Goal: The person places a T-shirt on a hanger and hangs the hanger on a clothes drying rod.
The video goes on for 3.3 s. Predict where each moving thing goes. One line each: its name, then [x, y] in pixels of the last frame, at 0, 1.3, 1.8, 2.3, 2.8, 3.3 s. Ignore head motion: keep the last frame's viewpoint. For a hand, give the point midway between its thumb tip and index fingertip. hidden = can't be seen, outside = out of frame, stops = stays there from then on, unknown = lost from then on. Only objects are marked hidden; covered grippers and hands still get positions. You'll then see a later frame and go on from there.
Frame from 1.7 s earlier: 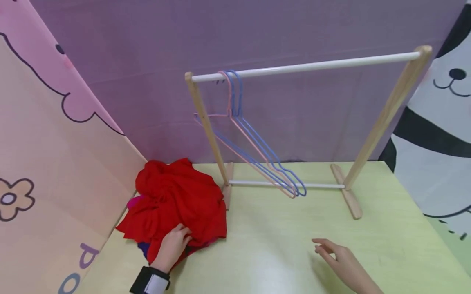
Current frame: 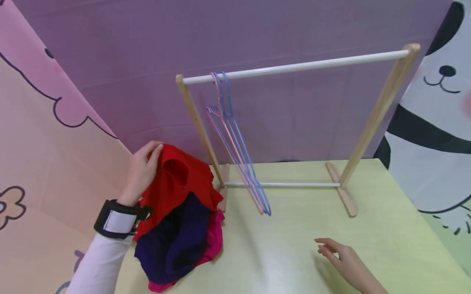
red T-shirt: [177, 183] [186, 205] [188, 206] [188, 194] [187, 169] [194, 158]
left hand: [165, 145] [225, 238] [217, 243] [211, 205] [183, 139] [185, 91]
right hand: [318, 243] [315, 244] [316, 245] [315, 244] [307, 237] [301, 235]

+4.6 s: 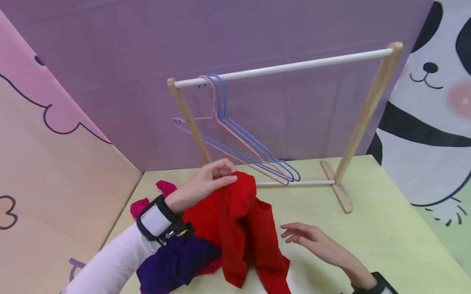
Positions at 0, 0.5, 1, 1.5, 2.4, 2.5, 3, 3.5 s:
red T-shirt: [237, 225] [237, 230] [236, 235] [242, 236] [254, 239] [253, 239] [251, 241] [250, 242]
blue wire hanger: [238, 140] [238, 140] [238, 140] [238, 140] [238, 140] [238, 140] [231, 149] [237, 143]
left hand: [238, 177] [233, 201] [228, 217] [232, 221] [233, 215] [233, 214] [236, 216] [236, 221]
right hand: [287, 232] [267, 247] [277, 241] [291, 228] [314, 217] [308, 209] [247, 165] [256, 151]

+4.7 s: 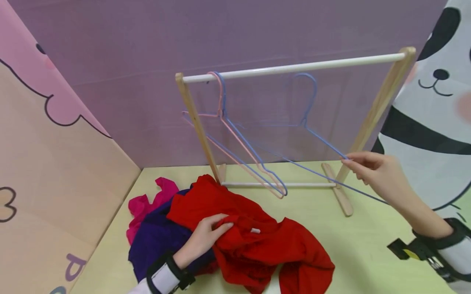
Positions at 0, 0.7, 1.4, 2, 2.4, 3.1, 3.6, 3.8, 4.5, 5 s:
blue wire hanger: [303, 147] [340, 190] [330, 208] [327, 213] [317, 217] [300, 225] [286, 222] [273, 222] [259, 216] [249, 210]
left hand: [236, 222] [231, 216] [233, 222] [233, 228] [239, 233] [241, 237] [245, 230] [248, 228] [251, 215] [241, 207]
right hand: [345, 163] [391, 197] [381, 207] [378, 212] [366, 216] [349, 228] [335, 228] [323, 229] [303, 211] [289, 238]

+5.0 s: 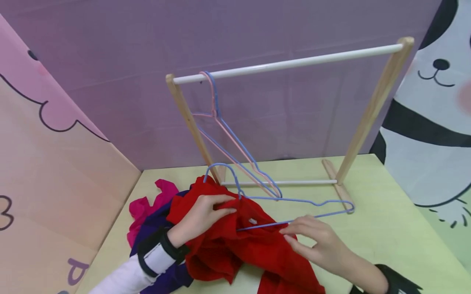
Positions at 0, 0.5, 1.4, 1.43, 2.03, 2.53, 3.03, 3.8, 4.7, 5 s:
red T-shirt: [245, 240] [245, 240] [249, 235] [249, 235] [255, 231] [255, 234] [255, 237] [260, 241] [280, 239] [295, 239]
blue wire hanger: [246, 209] [241, 209] [227, 210] [227, 210] [228, 211] [240, 218] [252, 217] [262, 219] [308, 205] [321, 204]
left hand: [237, 206] [235, 207] [219, 211] [219, 212] [221, 215] [234, 221] [246, 221] [247, 224] [232, 219] [228, 217]
right hand: [284, 236] [276, 234] [325, 232] [327, 231] [336, 221] [307, 212] [286, 218] [300, 230] [359, 215] [372, 217]

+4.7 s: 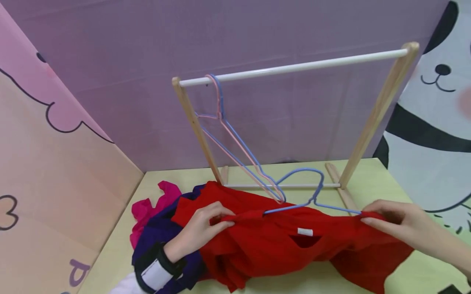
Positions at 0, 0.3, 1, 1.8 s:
red T-shirt: [283, 242] [298, 242] [336, 231] [352, 174]
blue wire hanger: [312, 208] [325, 208] [352, 174] [372, 98]
left hand: [236, 221] [231, 219] [228, 221] [226, 232]
right hand: [364, 218] [376, 221] [405, 194] [425, 119]

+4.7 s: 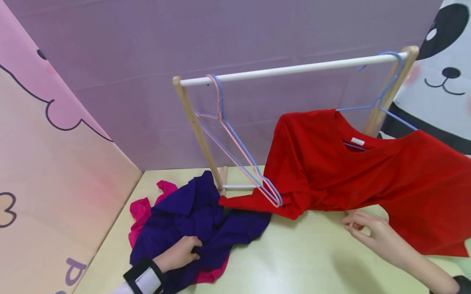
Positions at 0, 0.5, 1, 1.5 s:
dark purple T-shirt: [194, 226] [195, 221] [193, 208] [206, 176]
left hand: [202, 255] [202, 210] [195, 164] [203, 128]

